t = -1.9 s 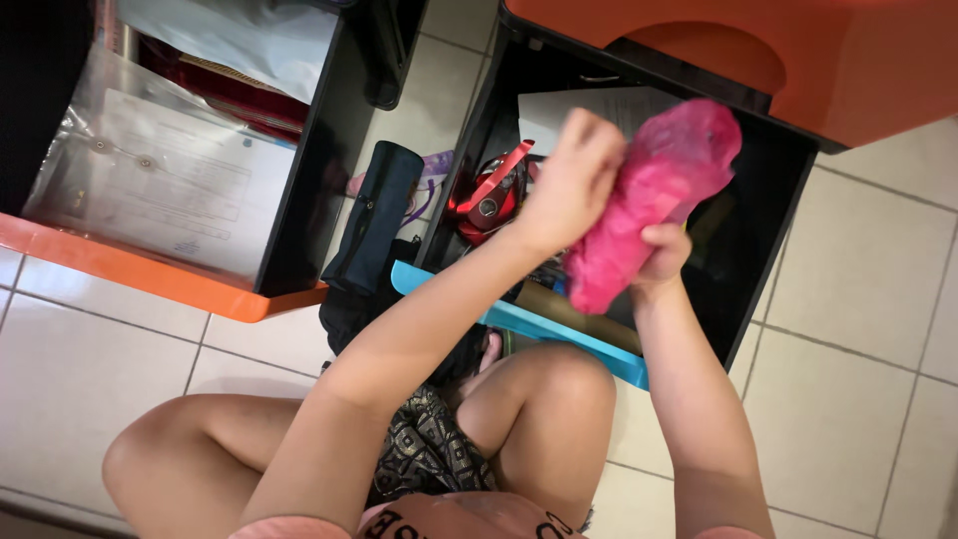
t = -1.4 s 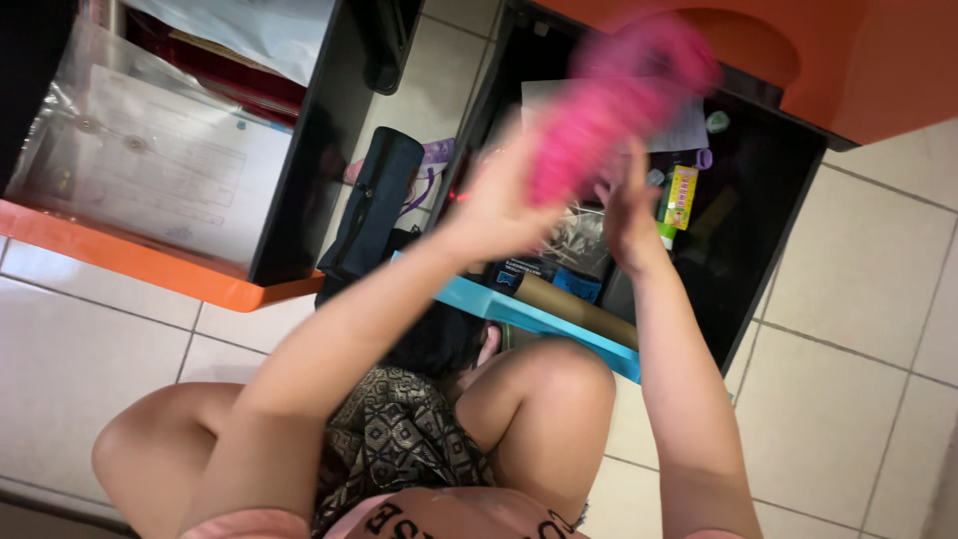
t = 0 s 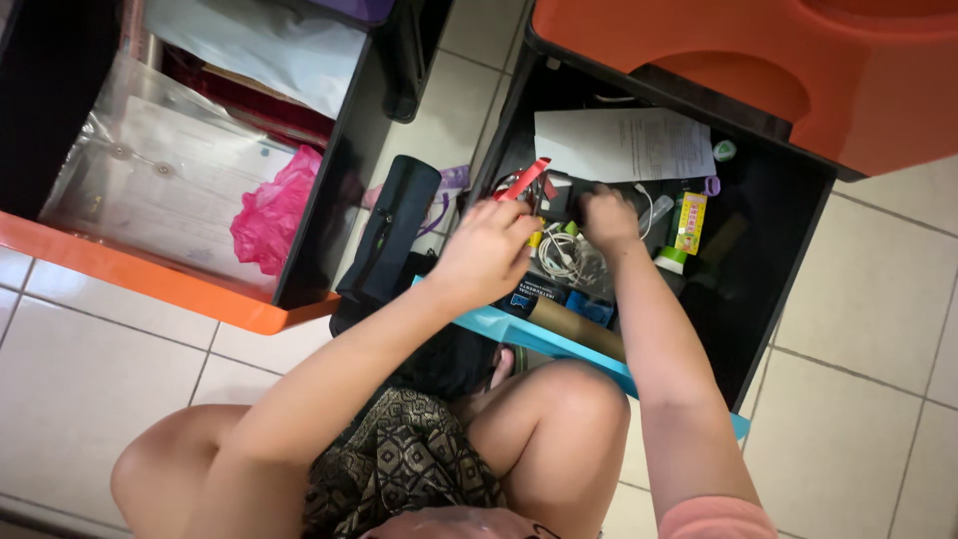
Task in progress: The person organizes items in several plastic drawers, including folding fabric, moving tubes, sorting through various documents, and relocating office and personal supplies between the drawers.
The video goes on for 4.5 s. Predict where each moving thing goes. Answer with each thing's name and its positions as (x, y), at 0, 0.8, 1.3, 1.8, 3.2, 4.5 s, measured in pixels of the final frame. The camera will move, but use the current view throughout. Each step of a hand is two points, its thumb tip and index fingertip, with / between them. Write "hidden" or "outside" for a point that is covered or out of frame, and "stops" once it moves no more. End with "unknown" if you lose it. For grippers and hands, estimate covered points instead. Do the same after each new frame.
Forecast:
red ribbon roll: (516, 187) (520, 178) (440, 187) hidden (115, 153) (115, 153)
black phone and blue-printed box stack: (551, 298) (551, 298) (540, 293) (540, 295) (461, 197) (258, 186)
left hand: (520, 248)/(531, 222) (521, 226)/(523, 193) (428, 117)/(381, 66) unknown
right hand: (587, 219)/(586, 205) (639, 216)/(649, 204) (579, 311)/(569, 277) (584, 318)/(564, 289) (504, 188)/(506, 147) (637, 294)/(643, 257)

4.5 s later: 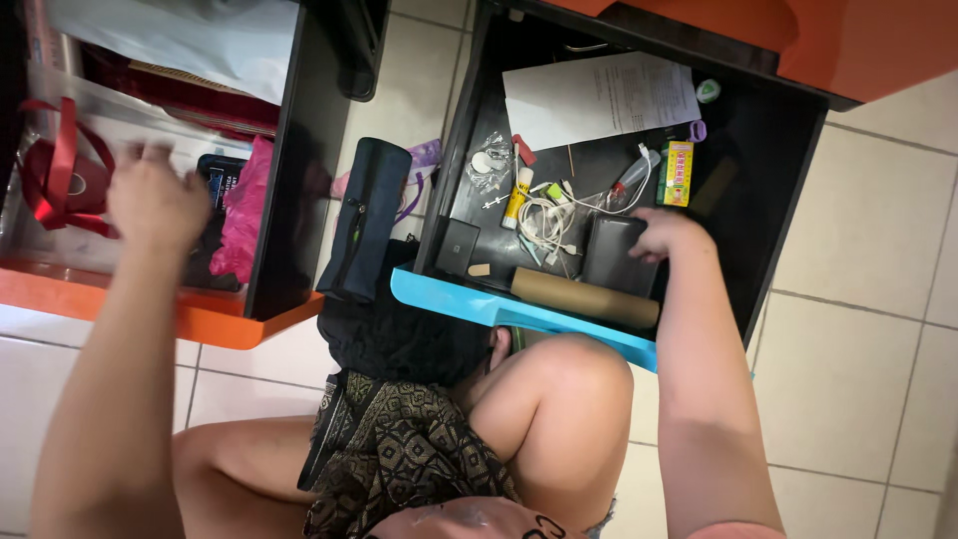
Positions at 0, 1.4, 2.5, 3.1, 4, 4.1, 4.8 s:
black rectangular case: (617, 255) (227, 233) (197, 205) stops
Cetaphil tube: hidden (600, 260) (470, 363) (415, 328) outside outside hidden
left hand: (198, 184)/(178, 168) (211, 249)/(200, 231) (459, 331)/(467, 301) (440, 383)/(411, 341) (17, 471)/outside outside outside
right hand: (630, 256)/(631, 216) (612, 252)/(614, 229) (483, 373)/(479, 313) (465, 309)/(437, 289) (347, 451)/(312, 409) (325, 497)/(278, 465) (419, 398)/(390, 365)

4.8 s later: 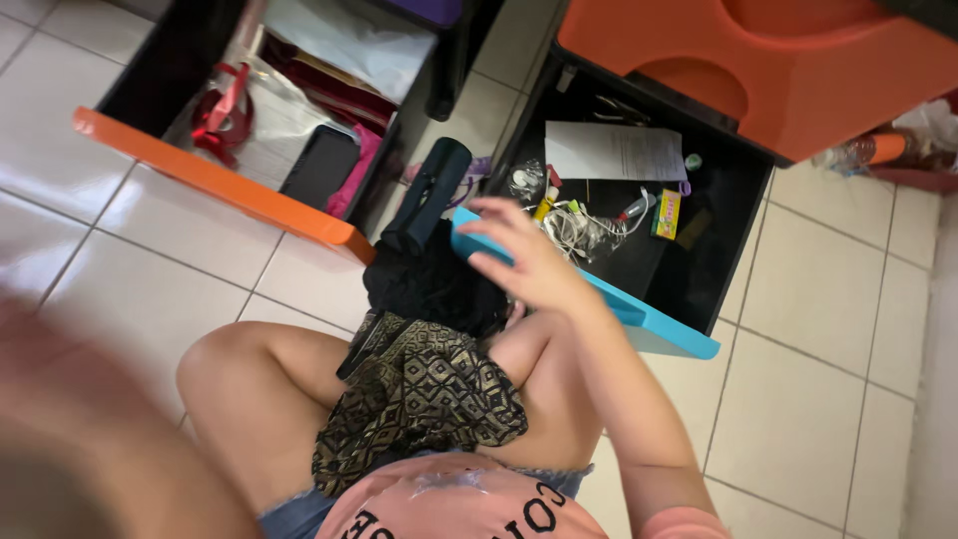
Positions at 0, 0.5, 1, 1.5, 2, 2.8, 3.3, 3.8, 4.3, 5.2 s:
white cable bundle: (569, 229) (569, 229) (569, 229) (565, 245) (625, 185) (664, 187) (624, 172) (626, 183) (621, 177) (729, 150)
yellow glue stick: (545, 205) hidden hidden hidden hidden hidden hidden hidden (618, 157) (752, 164)
left hand: (163, 262)/(126, 242) (546, 214)/(549, 208) (540, 223)/(541, 213) (546, 241)/(548, 237) (618, 182)/(623, 158) (568, 206)/(574, 196) (530, 203)/(528, 181) (630, 173)/(627, 159) (641, 170)/(622, 150) (608, 134)/(603, 115)
right hand: (472, 264)/(460, 236) (584, 256)/(586, 234) (621, 219)/(624, 231) (651, 205)/(646, 214) (627, 190)/(623, 184) (665, 181)/(662, 187) (637, 184)/(630, 177) (639, 185)/(628, 179) (641, 173)/(620, 175) (759, 169)/(751, 167)

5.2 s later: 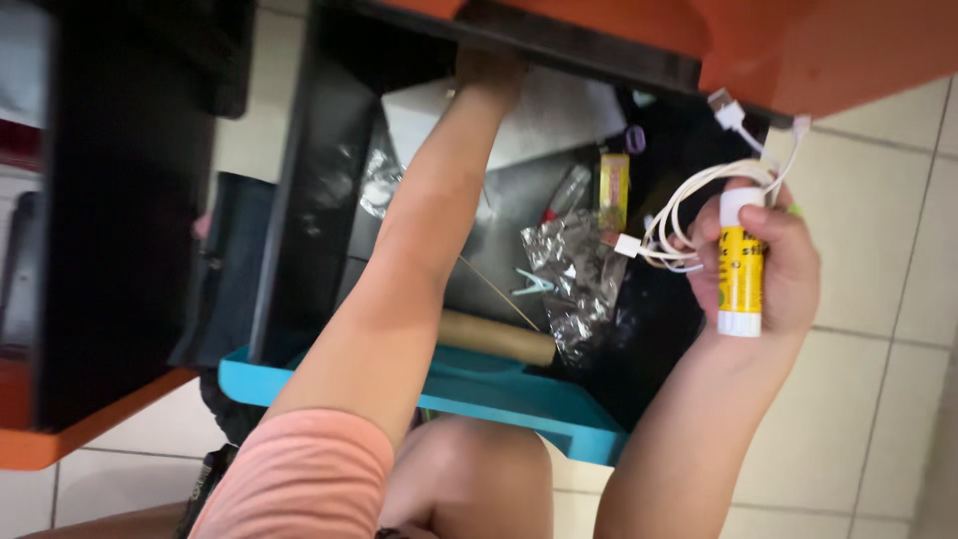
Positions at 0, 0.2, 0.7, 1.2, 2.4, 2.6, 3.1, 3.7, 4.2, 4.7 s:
white cable bundle: (696, 210) (682, 228) (690, 229) (662, 230) (553, 266) (304, 317) outside (64, 245) outside outside
yellow glue stick: (739, 262) (725, 279) (739, 286) (703, 288) (585, 338) (278, 462) outside outside outside outside
metal pliers: hidden (457, 130) (443, 180) (425, 252) outside outside outside outside outside outside
small clear packet of white pieces: (380, 183) (380, 183) (380, 183) hidden (48, 442) outside hidden hidden hidden hidden
clear plastic wrapper: (576, 277) (576, 277) (576, 277) (576, 277) (576, 277) (576, 277) (576, 277) (576, 277) (576, 277) (557, 318)
left hand: (522, 60)/(510, 25) (483, 144)/(489, 133) (470, 195)/(461, 179) (443, 260)/(449, 249) (80, 421)/(161, 355) outside (30, 231)/(31, 208) outside outside (348, 265)/(362, 252)
right hand: (753, 220)/(738, 209) (731, 229)/(720, 209) (754, 233)/(735, 224) (710, 228)/(695, 222) (607, 250)/(586, 238) (388, 276)/(373, 273) outside (18, 219)/(17, 180) outside (518, 317)/(517, 290)

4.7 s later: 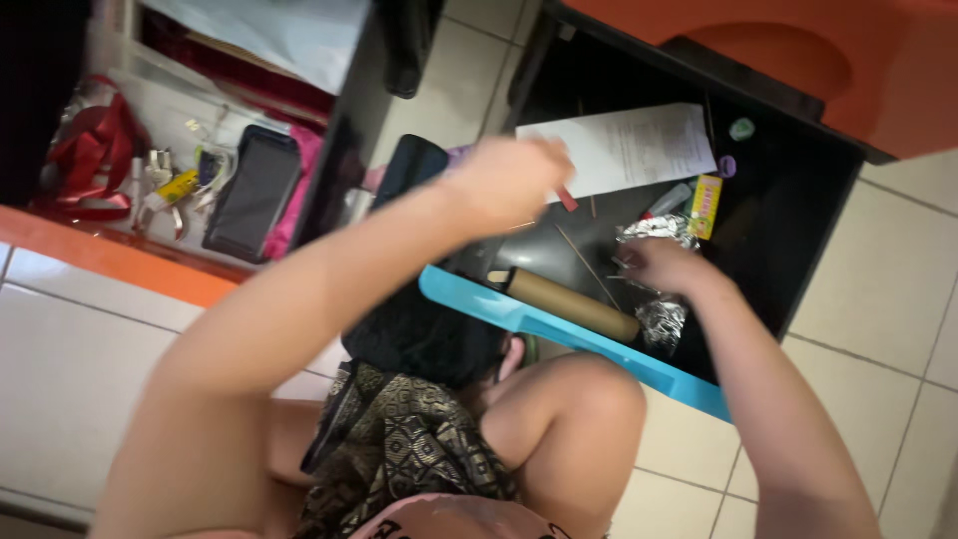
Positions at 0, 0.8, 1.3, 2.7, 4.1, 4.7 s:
brown cardboard tube: (572, 305) (559, 302) (631, 254) (482, 265) (467, 298) (463, 266)
small remote with colored buttons: hidden hidden hidden (273, 246) (384, 279) (395, 220)
left hand: (519, 188)/(531, 179) (513, 223)/(518, 222) (498, 242)/(503, 237) (246, 298)/(246, 280) (342, 319)/(336, 314) (386, 292)/(408, 253)
right hand: (622, 274)/(619, 253) (560, 311)/(554, 287) (619, 263)/(602, 245) (494, 236)/(434, 213) (487, 291)/(427, 271) (424, 317)/(422, 228)

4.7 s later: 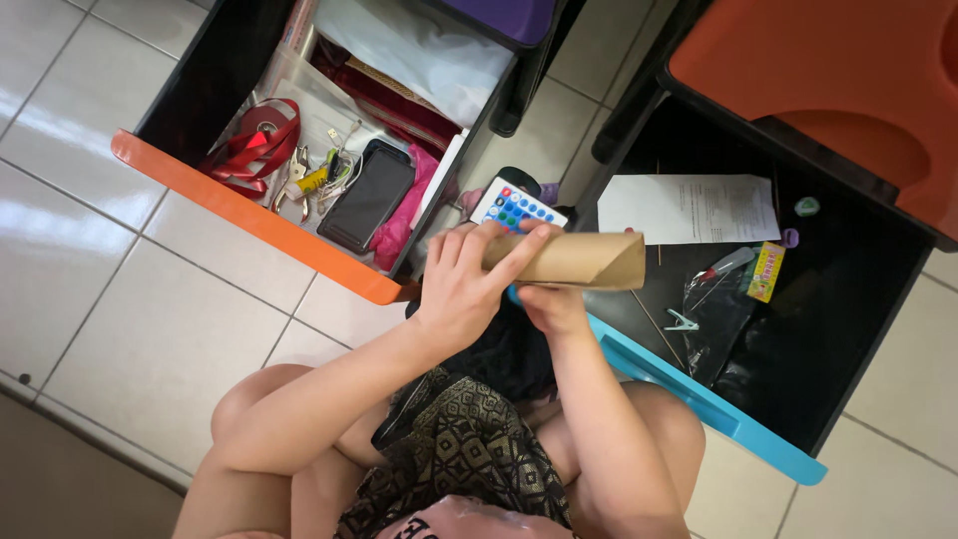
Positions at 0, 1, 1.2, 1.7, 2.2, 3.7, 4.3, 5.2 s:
brown cardboard tube: (561, 260) (893, 338) (887, 368) (864, 374) stops
small remote with colored buttons: (518, 211) (583, 325) (557, 333) (595, 278) (617, 271) (551, 295) (556, 297) (560, 305)
small yellow and green box: (765, 271) (765, 271) (765, 271) (737, 273) (715, 275) (572, 239) (579, 241) (580, 245)
left hand: (497, 267)/(541, 227) (582, 320)/(585, 298) (558, 325)/(559, 308) (593, 276)/(591, 262) (614, 265)/(614, 254) (547, 249)/(542, 230) (559, 258)/(555, 230) (562, 267)/(557, 234)
right hand: (527, 291)/(533, 225) (889, 373)/(829, 331) (912, 380)/(906, 366) (746, 235)/(750, 226) (703, 276)/(735, 251) (676, 280)/(694, 285) (729, 242)/(722, 241) (740, 236)/(747, 226)

